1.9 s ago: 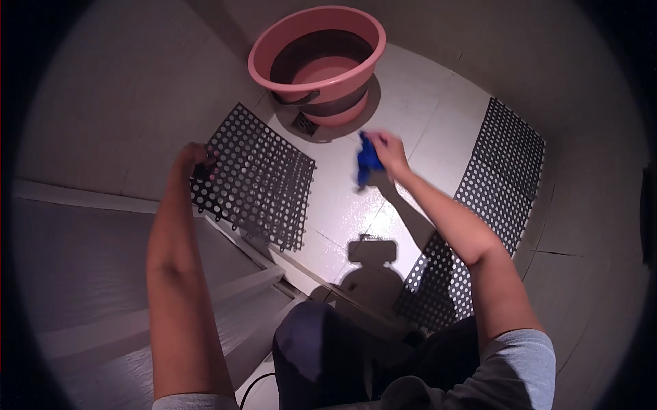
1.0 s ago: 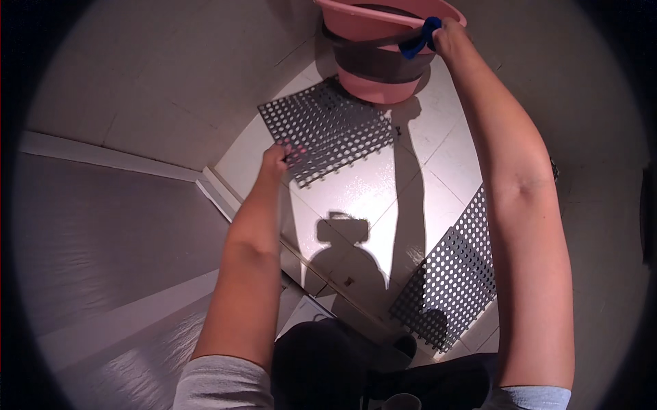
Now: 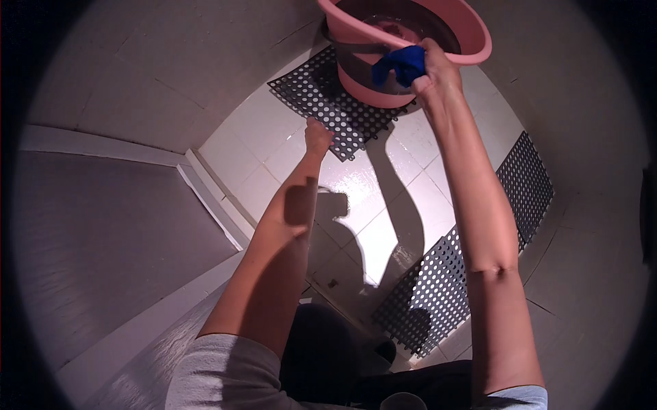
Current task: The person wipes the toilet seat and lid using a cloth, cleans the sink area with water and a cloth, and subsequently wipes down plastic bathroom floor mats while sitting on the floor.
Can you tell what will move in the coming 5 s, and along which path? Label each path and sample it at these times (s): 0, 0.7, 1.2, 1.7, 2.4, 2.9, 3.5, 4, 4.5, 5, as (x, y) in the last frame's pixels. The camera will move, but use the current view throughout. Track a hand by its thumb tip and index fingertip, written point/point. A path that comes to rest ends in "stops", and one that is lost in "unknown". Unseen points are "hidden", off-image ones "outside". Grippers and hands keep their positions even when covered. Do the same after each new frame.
blue cloth: (400, 66) (318, 85) (369, 94) (372, 174) (371, 237) (353, 177) (447, 203) (273, 229) (440, 149) (334, 246)
pink and gray collapsible basin: (398, 43) (389, 60) (373, 52) (380, 42) (390, 29) stops
black perforated square floor mat: (334, 102) (405, 124) (329, 111) (336, 108) (346, 105) stops
left hand: (328, 131)/(319, 124) (344, 126)/(338, 122) (328, 132)/(327, 131) (333, 110)/(329, 109) (320, 286)/(333, 291) (316, 241)/(325, 241) (317, 126)/(327, 120) (305, 116)/(309, 97) (350, 157)/(355, 144) (378, 151)/(368, 136)
right hand: (424, 39)/(416, 46) (348, 63)/(336, 77) (394, 61)/(385, 66) (394, 51)/(382, 62) (384, 246)/(367, 235) (345, 182)/(339, 172) (415, 216)/(431, 198) (283, 253)/(281, 248) (439, 149)/(441, 132) (332, 257)/(322, 247)

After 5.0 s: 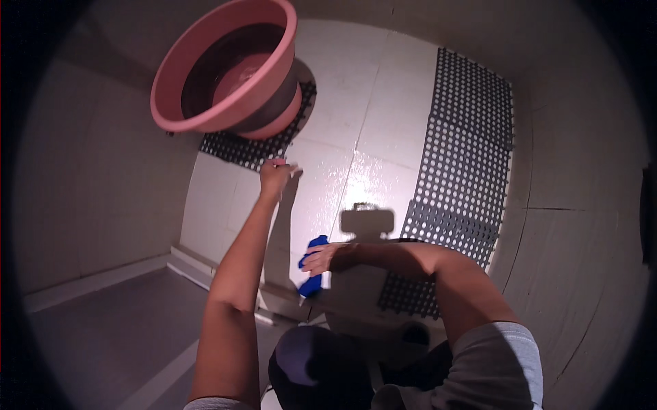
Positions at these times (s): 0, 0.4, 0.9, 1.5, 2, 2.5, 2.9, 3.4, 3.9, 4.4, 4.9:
blue cloth: (313, 266) (408, 83) (321, 102) (318, 257) (316, 259) (316, 259) (353, 169) (292, 200) (234, 206) (267, 258) (337, 303)
left hand: (297, 168)/(285, 161) (299, 189)/(262, 162) (300, 194)/(262, 170) (263, 174)/(257, 184) (272, 169)/(273, 171) (238, 192)/(239, 201) (245, 240)/(251, 250) (275, 270)/(276, 279) (272, 285)/(270, 282) (272, 279)/(273, 281) (251, 268)/(258, 277)
right hand: (319, 276)/(306, 272) (393, 99)/(406, 83) (333, 125)/(313, 117) (343, 269)/(321, 273) (261, 92)/(258, 113) (247, 186)/(249, 186) (338, 174)/(344, 154) (285, 210)/(282, 211) (236, 222)/(225, 206) (289, 273)/(273, 282) (328, 318)/(320, 310)

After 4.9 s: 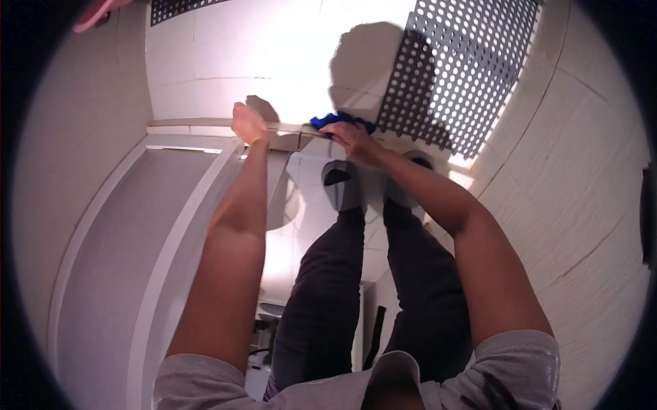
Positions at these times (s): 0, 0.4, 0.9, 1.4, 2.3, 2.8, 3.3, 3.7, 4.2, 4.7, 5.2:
blue cloth: (341, 123) (355, 73) (332, 138) (464, 171) (379, 161) (454, 189) (319, 166) (432, 184) (243, 189) (326, 197) (240, 159)
left hand: (237, 102)/(247, 109) (296, 168)/(310, 167) (299, 186)/(308, 191) (333, 240)/(333, 257) (317, 272)/(314, 285) (328, 275)/(325, 288) (331, 273)/(332, 286) (325, 280)/(325, 293) (276, 291)/(280, 304) (187, 351)/(202, 354) (99, 283)/(106, 287)
right hand: (333, 142)/(322, 132) (341, 82)/(338, 68) (323, 149)/(319, 142) (449, 170)/(452, 164) (384, 156)/(388, 147) (447, 185)/(450, 182) (311, 156)/(303, 144) (429, 188)/(436, 180) (244, 189)/(241, 180) (335, 198)/(332, 192) (251, 166)/(239, 158)

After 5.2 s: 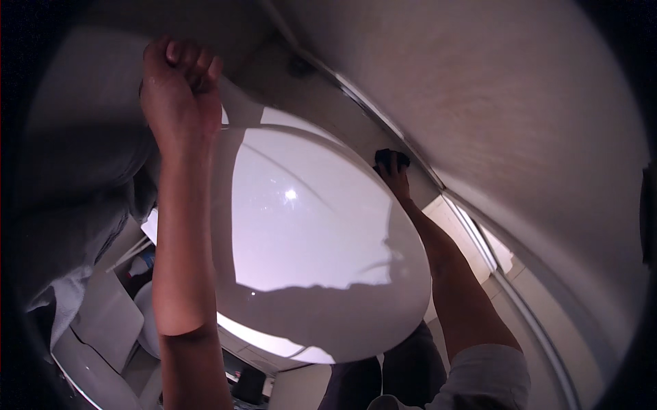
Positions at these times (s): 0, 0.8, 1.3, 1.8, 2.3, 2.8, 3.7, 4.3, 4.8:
blue cloth: (391, 161) (280, 53) (349, 146) (429, 235) (410, 260) (352, 250) (364, 319) (243, 269) (320, 316)
left hand: (167, 43)/(166, 70) (189, 63)/(196, 87) (192, 56)/(199, 69) (197, 38)/(203, 49) (271, 369)/(271, 371) (318, 362)/(308, 371) (272, 381)/(268, 388) (245, 365)/(242, 373) (234, 366)/(231, 373)
right hand: (381, 176)/(377, 161) (269, 66)/(267, 59) (353, 160)/(344, 153) (421, 238)/(427, 234) (410, 261)/(426, 262) (349, 256)/(345, 251) (359, 321)/(366, 317) (243, 277)/(239, 267) (308, 312)/(321, 315)

